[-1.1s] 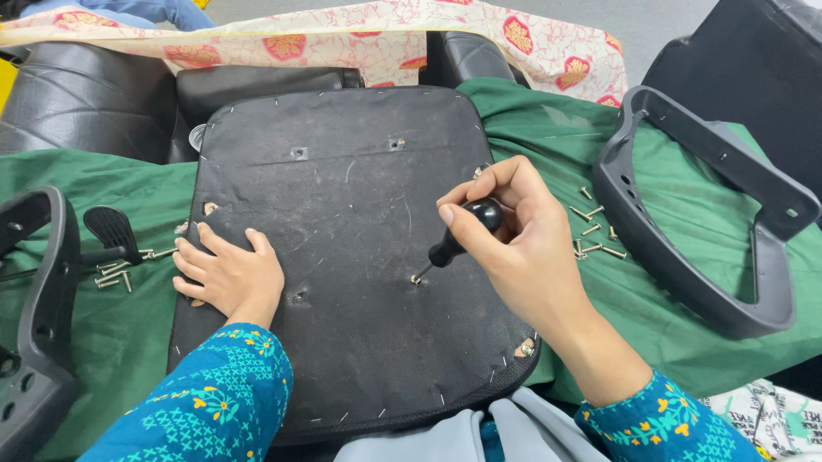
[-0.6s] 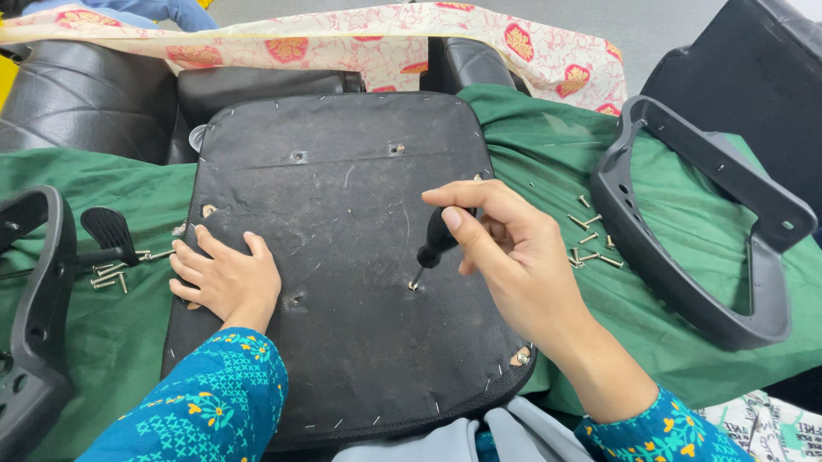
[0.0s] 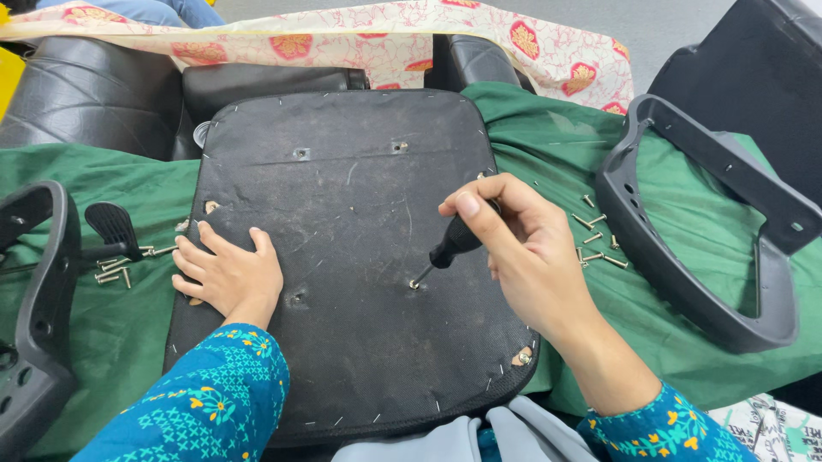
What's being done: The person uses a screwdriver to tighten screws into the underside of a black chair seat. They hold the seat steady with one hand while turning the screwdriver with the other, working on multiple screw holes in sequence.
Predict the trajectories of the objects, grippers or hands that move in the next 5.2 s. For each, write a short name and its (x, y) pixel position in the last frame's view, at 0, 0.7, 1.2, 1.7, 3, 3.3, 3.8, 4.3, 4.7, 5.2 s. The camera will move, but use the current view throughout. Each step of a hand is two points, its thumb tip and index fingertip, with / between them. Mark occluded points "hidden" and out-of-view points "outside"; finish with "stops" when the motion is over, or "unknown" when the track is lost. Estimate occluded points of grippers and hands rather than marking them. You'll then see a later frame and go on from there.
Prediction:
black-handled screwdriver: (453, 240) (453, 243) (447, 241) (438, 233) (440, 234) (454, 247) (445, 239) (442, 236) (454, 243) (445, 241)
right hand: (468, 203)/(453, 203) (452, 215)/(451, 213) (442, 229)/(466, 204) (462, 212)/(437, 191) (464, 218)/(441, 192) (444, 223)/(466, 213) (446, 221)/(456, 197) (468, 212)/(439, 199) (446, 218)/(463, 208) (443, 225)/(459, 205)

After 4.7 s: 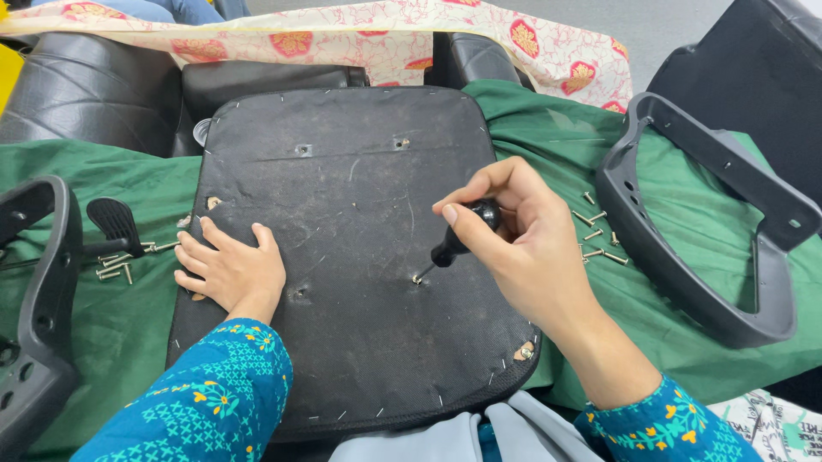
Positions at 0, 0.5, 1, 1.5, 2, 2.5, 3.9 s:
right hand: (450, 213)/(466, 203) (446, 220)/(462, 200) (474, 207)/(442, 188) (458, 208)/(472, 205) (459, 217)/(453, 195) (477, 212)/(458, 203) (460, 216)/(472, 212)

